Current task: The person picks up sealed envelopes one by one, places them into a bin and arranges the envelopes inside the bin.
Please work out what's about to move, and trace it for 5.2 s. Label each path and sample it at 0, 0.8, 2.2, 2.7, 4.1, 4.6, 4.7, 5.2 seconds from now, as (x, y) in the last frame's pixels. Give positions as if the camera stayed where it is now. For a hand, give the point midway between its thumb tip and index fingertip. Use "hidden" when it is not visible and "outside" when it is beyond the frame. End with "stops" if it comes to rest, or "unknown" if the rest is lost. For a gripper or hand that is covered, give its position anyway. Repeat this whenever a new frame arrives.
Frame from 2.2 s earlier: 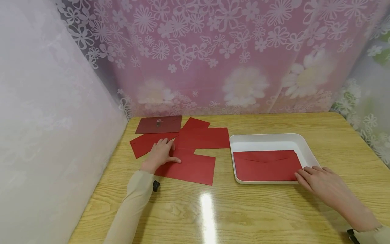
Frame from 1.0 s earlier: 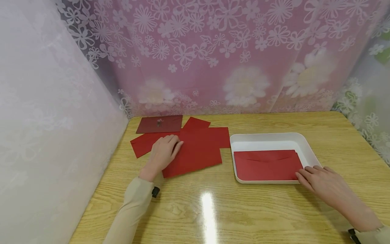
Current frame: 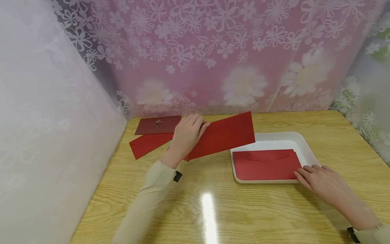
red envelope: (219, 136) (269, 137) (267, 165) stops
red envelope: (201, 138) (201, 138) (201, 138) (201, 138) (201, 143) (197, 136) (198, 135) (210, 125)
left hand: (211, 125) (257, 128) (246, 139) (217, 126) (198, 137) (195, 126) (195, 124) (205, 116)

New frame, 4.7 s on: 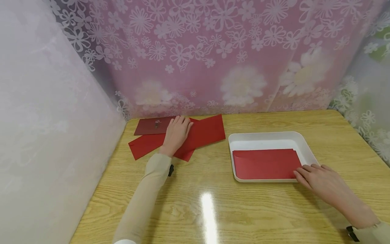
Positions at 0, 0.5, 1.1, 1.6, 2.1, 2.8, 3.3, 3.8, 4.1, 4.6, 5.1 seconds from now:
red envelope: (197, 135) (209, 125) (251, 121) (274, 138) (269, 162) (267, 164) stops
red envelope: (185, 154) (185, 154) (185, 154) (185, 154) (185, 154) (185, 154) (185, 154) (187, 139) (188, 139) (189, 144) (195, 153)
left hand: (195, 124) (204, 115) (236, 113) (258, 129) (263, 146) (244, 139) (210, 132) (199, 139) (198, 140) (198, 147) (199, 156)

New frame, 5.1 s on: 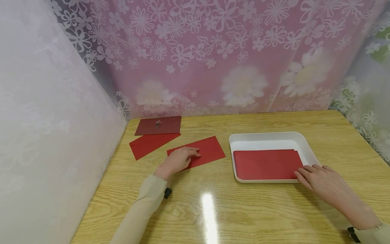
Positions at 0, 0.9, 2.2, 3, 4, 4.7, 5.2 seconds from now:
red envelope: (196, 153) (197, 159) (195, 148) (232, 127) (268, 157) (268, 164) (268, 164)
left hand: (200, 156) (192, 153) (190, 138) (219, 119) (261, 142) (250, 138) (207, 126)

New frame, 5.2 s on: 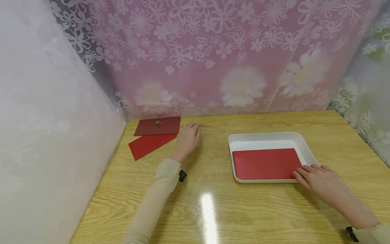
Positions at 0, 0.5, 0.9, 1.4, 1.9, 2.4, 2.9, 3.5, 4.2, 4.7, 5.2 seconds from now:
dark red envelope with flower seal: (157, 126) (157, 126) (158, 126) (162, 129) (169, 133) (176, 138) (183, 142) (190, 149) (192, 152) stops
red envelope: (151, 143) (151, 143) (150, 144) (154, 147) (159, 152) (166, 158) (173, 164) (182, 172) (189, 173) stops
left hand: (207, 127) (182, 133) (178, 137) (183, 142) (190, 148) (198, 154) (207, 160) (216, 169) (209, 153) (191, 142) (192, 148)

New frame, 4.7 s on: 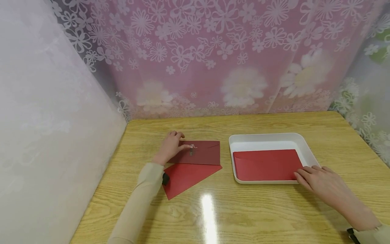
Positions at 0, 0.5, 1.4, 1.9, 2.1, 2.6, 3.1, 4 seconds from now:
dark red envelope with flower seal: (193, 152) (193, 152) (193, 147) (195, 139) (203, 134) (239, 130) (268, 140) (268, 164)
left hand: (191, 143) (192, 148) (191, 137) (194, 129) (199, 124) (231, 119) (257, 128) (260, 147)

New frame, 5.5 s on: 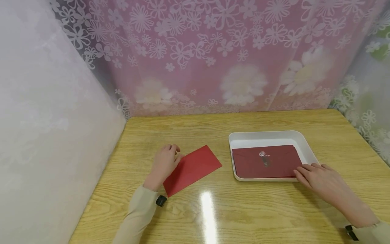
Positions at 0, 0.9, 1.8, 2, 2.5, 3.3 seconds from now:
red envelope: (190, 169) (189, 170) (192, 155) (198, 149) (235, 139) (268, 148)
left hand: (185, 154) (184, 168) (189, 146) (194, 140) (227, 128) (261, 136)

